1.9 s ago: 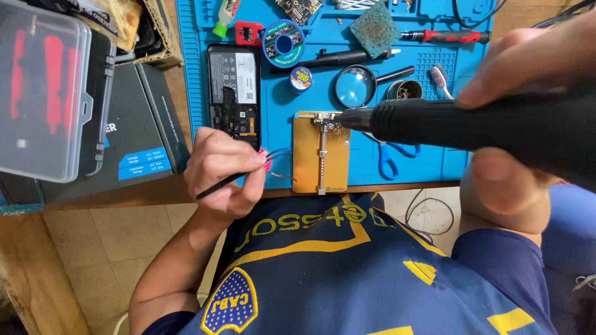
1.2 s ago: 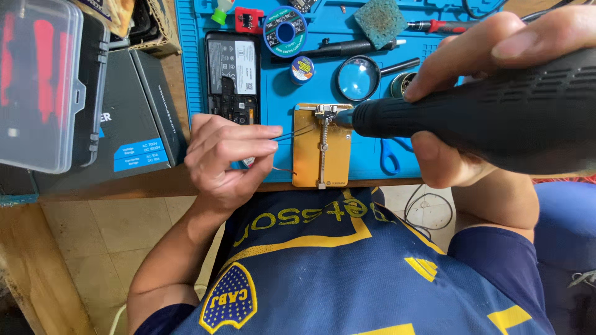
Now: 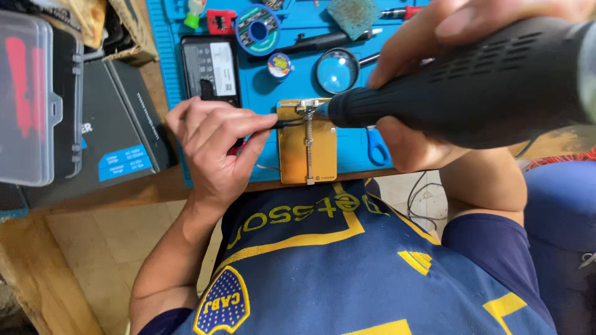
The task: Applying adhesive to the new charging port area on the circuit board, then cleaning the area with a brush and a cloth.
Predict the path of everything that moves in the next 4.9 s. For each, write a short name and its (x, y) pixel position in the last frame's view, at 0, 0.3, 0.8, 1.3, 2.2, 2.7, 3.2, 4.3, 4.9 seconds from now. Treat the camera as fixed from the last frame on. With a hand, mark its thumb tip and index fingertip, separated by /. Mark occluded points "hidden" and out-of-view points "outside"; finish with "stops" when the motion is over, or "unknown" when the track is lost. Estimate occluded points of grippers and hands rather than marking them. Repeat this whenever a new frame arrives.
black hot air gun: (447, 93) (442, 90) (434, 94) (436, 89) (432, 87) (431, 90) (429, 92) (424, 93) (422, 93)
black curved tweezers: (275, 126) (270, 119) (287, 131) (296, 129) stops
left hand: (267, 127)/(273, 127) (266, 123)/(271, 125) (277, 126)/(285, 138) (282, 125)/(294, 131) (282, 127)/(298, 132) stops
right hand: (376, 127)/(460, 34) (382, 119)/(451, 36) (385, 122)/(434, 32) (377, 116)/(434, 36) (382, 117)/(419, 24) (379, 112)/(382, 78) (381, 116)/(381, 77) (377, 118)/(379, 78) (375, 117)/(376, 76)

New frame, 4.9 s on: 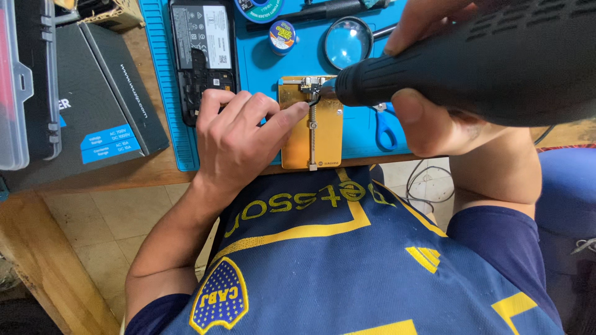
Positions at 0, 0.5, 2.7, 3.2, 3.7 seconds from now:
black hot air gun: (454, 71) (453, 71) hidden hidden (550, 69)
black curved tweezers: (302, 108) (301, 108) (273, 134) (251, 130) (264, 106)
left hand: (286, 102)/(305, 110) (285, 102)/(304, 111) (263, 133)/(275, 136) (238, 135)/(254, 143) (304, 162)/(293, 152)

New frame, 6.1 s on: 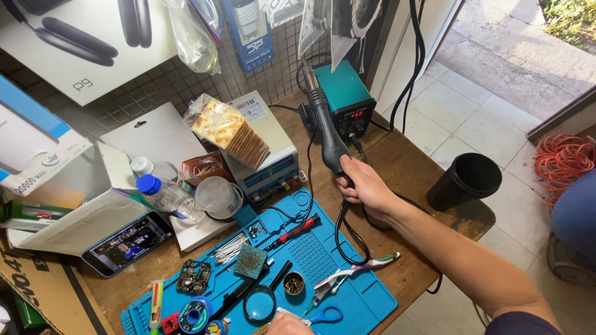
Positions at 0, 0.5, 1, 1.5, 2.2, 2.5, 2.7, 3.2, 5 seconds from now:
black hot air gun: (326, 128) (315, 119) (315, 126) hidden hidden hidden hidden hidden hidden
right hand: (344, 158)/(337, 175) (329, 153)/(327, 170) (337, 177)/(351, 148) (313, 290)/(315, 286) (301, 332)/(310, 324) (301, 333)/(324, 330) (299, 334)/(324, 329) (305, 325)/(321, 326) (216, 325)/(210, 308)

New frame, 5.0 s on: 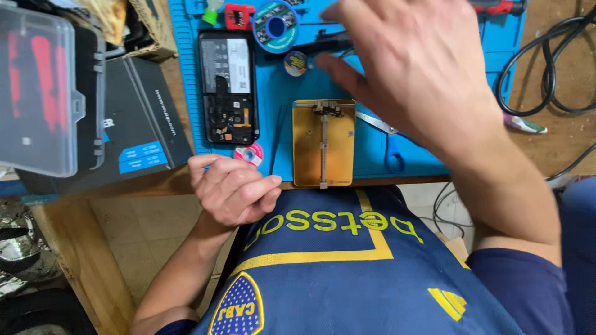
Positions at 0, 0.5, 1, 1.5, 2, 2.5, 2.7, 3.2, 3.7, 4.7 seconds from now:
blue spool of solder wire: (275, 27) (278, 31) (292, 14) (314, 169) (319, 183) (322, 181) (321, 176) (333, 193) (355, 202) (364, 214)
left hand: (277, 192)/(277, 184) (276, 194)/(277, 185) (275, 197)/(276, 187) (295, 207)/(281, 149) (317, 187)/(304, 140) (312, 187)/(325, 117) (318, 196)/(335, 122) (368, 214)/(364, 178) (379, 222)/(378, 186) (384, 228)/(392, 201)
right hand: (322, 66)/(337, 33) (277, 42)/(286, 0) (302, 36)/(322, 15) (330, 187)/(344, 167) (345, 183)/(319, 174) (348, 187)/(354, 188) (353, 189)/(362, 187) (403, 216)/(426, 211) (417, 200)/(420, 218) (458, 140)/(449, 112)

